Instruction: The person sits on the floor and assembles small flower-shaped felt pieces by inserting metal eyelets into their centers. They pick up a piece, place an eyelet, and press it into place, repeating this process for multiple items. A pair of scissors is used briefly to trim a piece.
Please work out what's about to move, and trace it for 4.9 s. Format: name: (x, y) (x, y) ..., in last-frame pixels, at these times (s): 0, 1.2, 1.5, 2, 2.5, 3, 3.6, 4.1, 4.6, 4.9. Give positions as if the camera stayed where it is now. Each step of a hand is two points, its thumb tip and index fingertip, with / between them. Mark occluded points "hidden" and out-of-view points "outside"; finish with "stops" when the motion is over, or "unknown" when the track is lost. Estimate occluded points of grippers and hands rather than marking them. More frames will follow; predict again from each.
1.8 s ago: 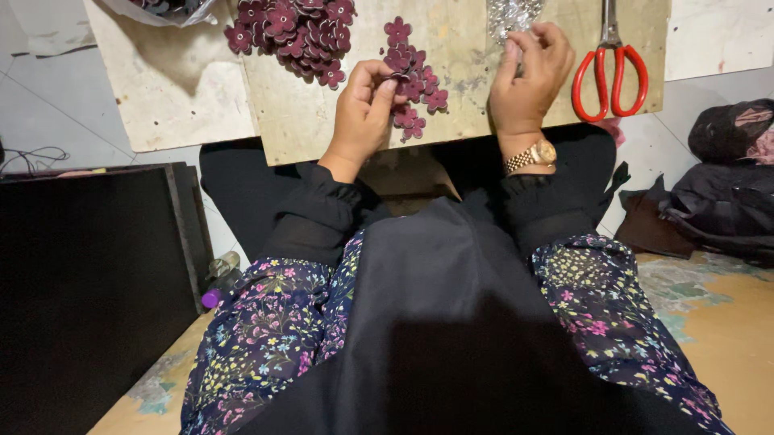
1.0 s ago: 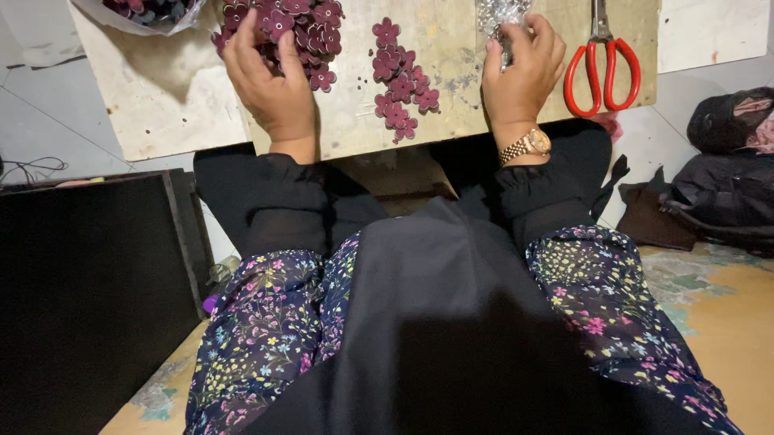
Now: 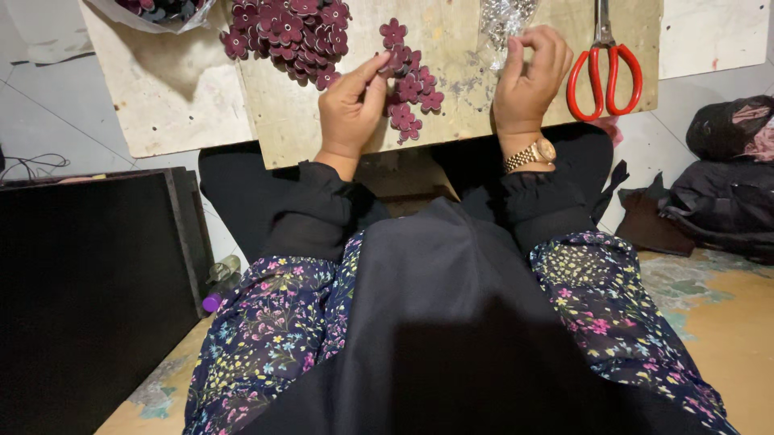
maroon felt flower piece: (393, 63) (405, 78) (407, 78) (406, 79) (408, 80) (410, 80) (410, 81) (414, 85) (396, 71) (297, 29)
left hand: (382, 77)/(384, 55) (403, 81)/(405, 79) (404, 84)/(405, 81) (405, 87)/(403, 88) (405, 89)/(406, 86) (406, 93)/(405, 83) (406, 96)/(407, 84) (400, 97)/(405, 84) (383, 82)/(379, 68) (300, 42)/(291, 31)
right hand: (509, 42)/(518, 43) (414, 90)/(419, 85) (415, 92)/(418, 85) (416, 93)/(422, 88) (417, 94)/(418, 88) (431, 98)/(417, 87) (424, 100)/(420, 89) (437, 93)/(436, 83) (494, 52)/(497, 34) (491, 50)/(497, 46)

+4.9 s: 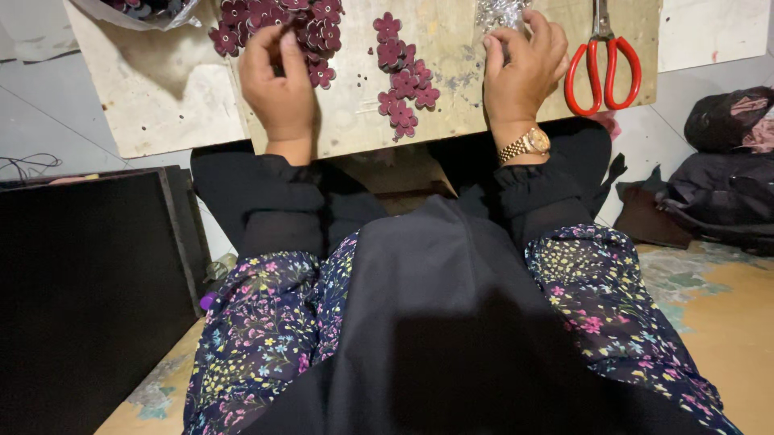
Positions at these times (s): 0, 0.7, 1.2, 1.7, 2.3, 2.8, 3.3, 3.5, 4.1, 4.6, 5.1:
clear plastic bag of metal eyelets: (501, 14) (501, 14) (499, 15) (497, 18) (487, 23) stops
left hand: (292, 38)/(282, 27) (388, 64)/(381, 46) (398, 67)/(383, 46) (390, 63)/(380, 46) (391, 65)/(381, 52) (390, 64)/(382, 53) (379, 65)/(370, 46) (379, 67)/(372, 47) (380, 68)/(371, 53) (378, 77)/(382, 65) (386, 72)/(383, 56)
right hand: (487, 44)/(494, 40) (494, 43)/(504, 31) (497, 49)/(497, 23) (504, 43)/(518, 23) (523, 53)/(521, 43) (494, 45)/(502, 27) (492, 46)/(499, 29) (491, 43)/(498, 37) (495, 49)/(501, 47) (493, 50)/(495, 36) (492, 52)/(498, 39)

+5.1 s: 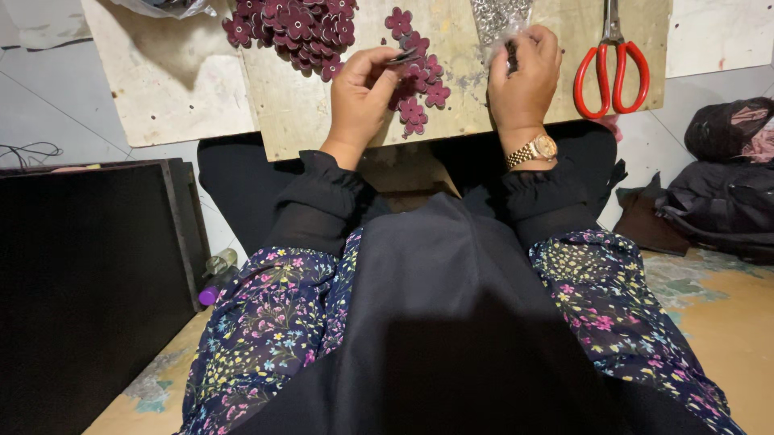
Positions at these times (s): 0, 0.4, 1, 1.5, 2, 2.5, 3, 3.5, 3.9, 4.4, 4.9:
maroon felt flower piece: (404, 57) (412, 64) (412, 66) (414, 69) (415, 70) (417, 66) (417, 69) (419, 75) stops
left hand: (397, 69)/(395, 52) (402, 70)/(396, 64) (401, 69)/(394, 64) (403, 72)/(402, 60) (412, 89)/(415, 48) (395, 64)/(402, 44) (400, 71)/(405, 51) (411, 77)/(412, 73) stops
right hand: (502, 52)/(508, 39) (501, 49)/(507, 44) (498, 56)/(505, 55) (433, 78)/(435, 57) (425, 84)/(428, 76) (440, 67)/(443, 53) (436, 72)/(440, 66) (423, 87)/(427, 83) stops

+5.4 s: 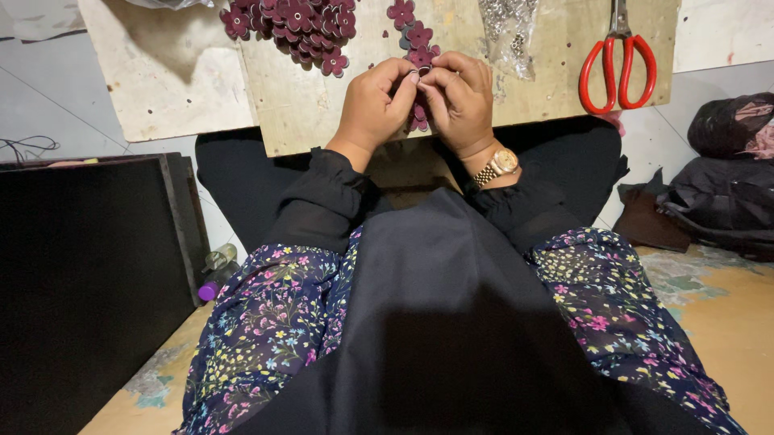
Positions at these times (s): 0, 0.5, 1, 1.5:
right hand: (423, 84)/(429, 78) (430, 80)/(435, 68) (431, 78)/(436, 59) (430, 80)/(434, 73)

